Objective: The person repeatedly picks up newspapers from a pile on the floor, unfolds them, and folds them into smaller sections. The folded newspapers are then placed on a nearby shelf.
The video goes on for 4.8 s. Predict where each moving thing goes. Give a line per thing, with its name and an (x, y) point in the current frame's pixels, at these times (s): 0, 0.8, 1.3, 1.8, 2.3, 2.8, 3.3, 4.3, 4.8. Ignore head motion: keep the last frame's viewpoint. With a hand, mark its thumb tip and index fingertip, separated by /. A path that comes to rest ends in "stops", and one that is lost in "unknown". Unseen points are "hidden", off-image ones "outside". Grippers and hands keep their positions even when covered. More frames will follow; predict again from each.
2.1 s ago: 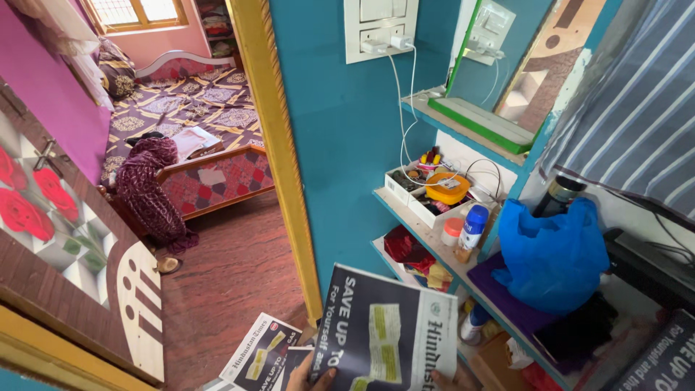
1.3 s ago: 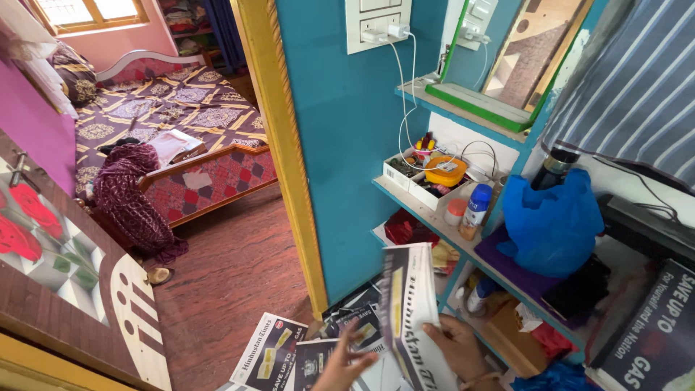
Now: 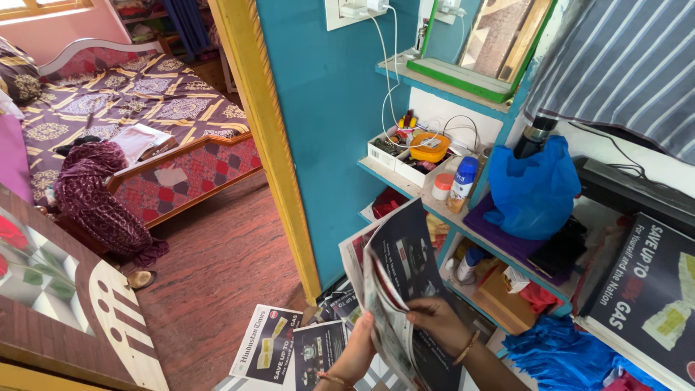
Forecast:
Hindustan Times newspaper with yellow ad: (400, 293) (399, 304) (402, 301) (383, 288) (391, 325) (405, 347) (486, 336) (651, 332) (654, 332)
left hand: (369, 310)/(385, 307) (332, 297)/(345, 300) (321, 296)/(342, 292) (396, 323)/(400, 307) (378, 332)/(366, 306) (373, 364)/(359, 322) (417, 328)/(423, 298) (602, 282)/(610, 261) (606, 283)/(611, 263)
right hand: (409, 313)/(400, 308) (465, 281)/(459, 278) (478, 276)/(468, 274) (414, 317)/(408, 298) (416, 321)/(407, 305) (447, 343)/(442, 327) (546, 379)/(570, 353) outside outside

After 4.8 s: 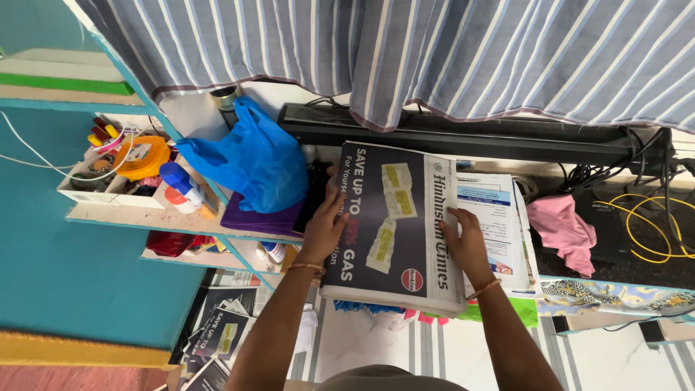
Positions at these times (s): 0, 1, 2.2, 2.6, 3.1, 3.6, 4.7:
newspaper with dark gas stove ad: (208, 379) (208, 379) (208, 379) (208, 379) (208, 379) (208, 379) outside
left hand: (347, 214)/(343, 193) (282, 270)/(275, 249) outside outside outside outside outside
right hand: (441, 224)/(450, 208) (477, 239)/(488, 221) outside outside (231, 386)/(231, 377) outside/(221, 382) outside

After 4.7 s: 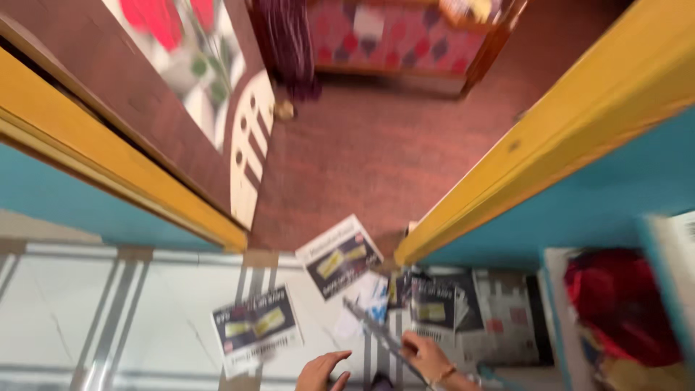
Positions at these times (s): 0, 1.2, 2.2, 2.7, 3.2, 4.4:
newspaper with dark gas stove ad: (377, 329) (470, 390) outside outside outside outside
left hand: (348, 376)/(346, 353) (424, 361)/(427, 349) (384, 357)/(394, 362) (414, 371)/(421, 363) (473, 389)/(477, 338) (470, 385)/(469, 347)
right hand: (398, 351)/(404, 347) outside/(580, 385) outside outside outside outside

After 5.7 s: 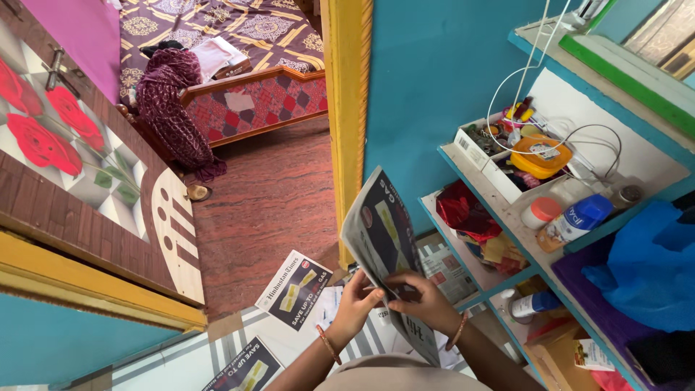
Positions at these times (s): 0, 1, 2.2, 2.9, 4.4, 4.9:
newspaper with dark gas stove ad: (389, 258) (386, 245) (384, 256) (392, 286) outside outside
left hand: (380, 292)/(380, 269) (366, 272)/(377, 260) (372, 253)/(374, 241) (339, 256)/(327, 229) outside outside
right hand: (392, 306)/(387, 282) (407, 276)/(401, 267) (411, 270)/(405, 247) (431, 266)/(432, 236) outside outside

